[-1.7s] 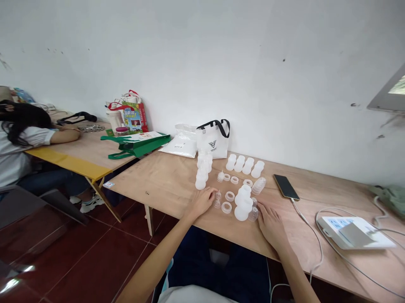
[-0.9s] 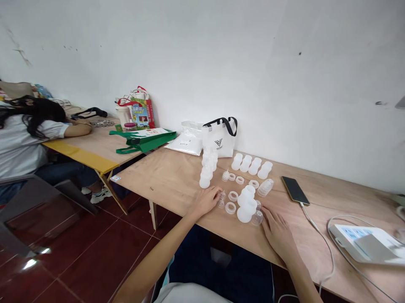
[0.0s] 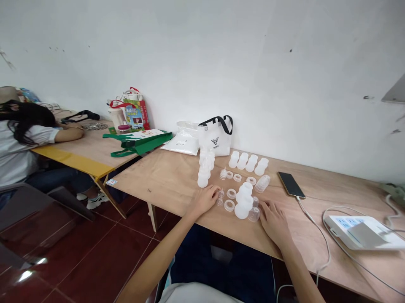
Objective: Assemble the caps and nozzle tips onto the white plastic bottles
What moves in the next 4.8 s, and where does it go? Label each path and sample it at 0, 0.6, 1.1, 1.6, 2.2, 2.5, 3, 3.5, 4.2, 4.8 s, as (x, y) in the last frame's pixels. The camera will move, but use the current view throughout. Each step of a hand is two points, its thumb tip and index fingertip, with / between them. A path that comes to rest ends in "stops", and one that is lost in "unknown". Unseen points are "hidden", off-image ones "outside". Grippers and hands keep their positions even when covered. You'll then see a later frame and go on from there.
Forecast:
translucent screw ring cap: (229, 205) (229, 205) (229, 205) (229, 205) (227, 202) (225, 204) (226, 205) (226, 204) (226, 211) (225, 214)
left hand: (217, 193)/(221, 192) (217, 193)/(221, 192) (218, 190)/(218, 187) (228, 210)/(229, 203) (224, 206)/(225, 209) (220, 207)/(223, 211) (227, 213)/(222, 210) (228, 210)/(222, 208) (220, 216)/(221, 214) (218, 222)/(221, 217)
right hand: (261, 210)/(257, 204) (261, 209)/(257, 204) (261, 209)/(257, 204) (263, 208)/(257, 201) (238, 226)/(231, 227) (233, 220)/(228, 209) (231, 217)/(229, 223) (231, 215)/(228, 216) (232, 215)/(228, 207) (231, 216)/(228, 213)

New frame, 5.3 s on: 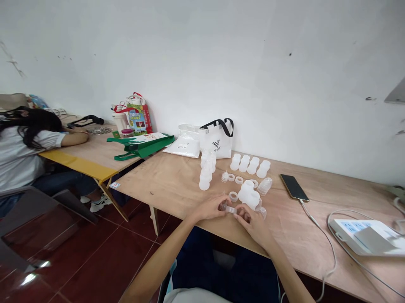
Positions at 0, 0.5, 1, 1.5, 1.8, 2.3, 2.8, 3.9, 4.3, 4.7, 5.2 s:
translucent screw ring cap: (230, 210) (235, 209) (235, 220) (235, 220) (235, 220) (235, 220) (232, 215) (230, 209) (230, 208) stops
clear nozzle tip: hidden hidden hidden hidden hidden (223, 203) (224, 198) (228, 205) (229, 206) (231, 206) (233, 206)
left hand: (227, 214)/(231, 208) (232, 213)/(237, 207) (233, 208)/(234, 200) (230, 205)/(233, 197) (229, 207)/(232, 198) (224, 208)/(228, 206) (226, 200)/(230, 199) (234, 206)/(232, 205) (235, 206)/(228, 207) (237, 207)/(229, 211) (237, 203)/(229, 210)
right hand: (234, 214)/(235, 213) (238, 212)/(238, 211) (241, 214)/(239, 215) (260, 216)/(258, 197) (256, 210)/(255, 195) (271, 213)/(269, 213) (234, 221)/(235, 226) (229, 215)/(231, 217) (230, 215)/(231, 205) stops

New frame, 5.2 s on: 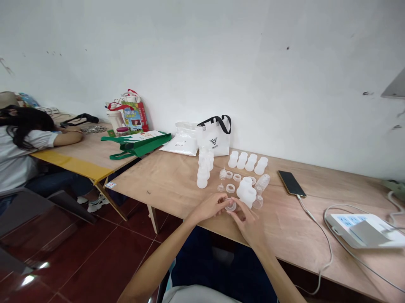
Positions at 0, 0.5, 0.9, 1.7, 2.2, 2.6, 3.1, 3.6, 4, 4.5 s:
left hand: (235, 201)/(227, 208) (234, 201)/(228, 206) (234, 199)/(231, 204) (236, 199)/(231, 201) (236, 203)/(228, 205) (233, 205)/(226, 210) stops

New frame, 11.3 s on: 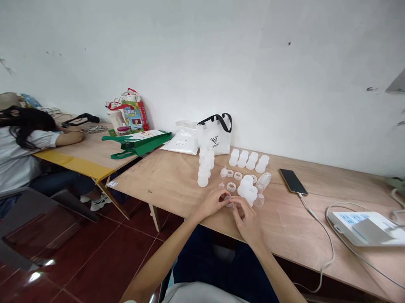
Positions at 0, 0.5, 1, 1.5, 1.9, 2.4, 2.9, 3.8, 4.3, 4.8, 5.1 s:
translucent screw ring cap: (230, 202) (230, 203) (230, 202) (230, 203) (230, 189) (234, 199) (232, 203) stops
clear nozzle tip: (229, 201) (229, 201) (229, 200) (229, 200) (227, 187) hidden hidden (230, 202) hidden hidden hidden
white plastic bottle: (250, 195) (250, 195) (250, 195) (248, 198) (245, 204) (240, 208) (237, 212) stops
left hand: (233, 200)/(230, 200) (234, 203)/(232, 201) (234, 204)/(232, 200) (236, 203)/(233, 201) (232, 189)/(230, 187) (241, 198)/(239, 197) (243, 201)/(230, 203) (239, 211)/(244, 202) (240, 201)/(226, 204) (242, 202)/(229, 205) (240, 216)/(244, 208)
right hand: (235, 206)/(228, 203) (237, 206)/(230, 205) (255, 197)/(264, 182) (244, 199)/(256, 190) (239, 206)/(244, 194) (233, 209)/(235, 200) (232, 211)/(233, 204) (233, 210)/(236, 197) (232, 212)/(235, 198) (232, 213)/(238, 193) (233, 211)/(240, 192)

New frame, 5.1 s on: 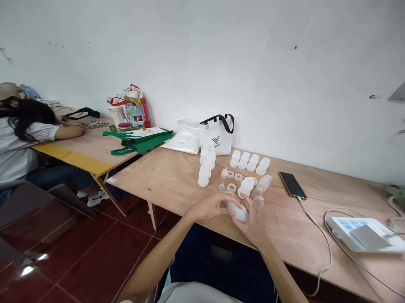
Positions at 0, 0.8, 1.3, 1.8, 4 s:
translucent screw ring cap: (232, 205) (234, 204) (236, 202) (236, 202) (243, 202)
clear nozzle tip: hidden (232, 203) (233, 198) (233, 200) (242, 196)
white plastic bottle: (240, 213) (241, 211) (242, 210) hidden (243, 223)
left hand: (241, 217)/(245, 209) (242, 215)/(246, 205) (243, 216)/(246, 192) (244, 214)/(243, 193) (241, 208)/(245, 195)

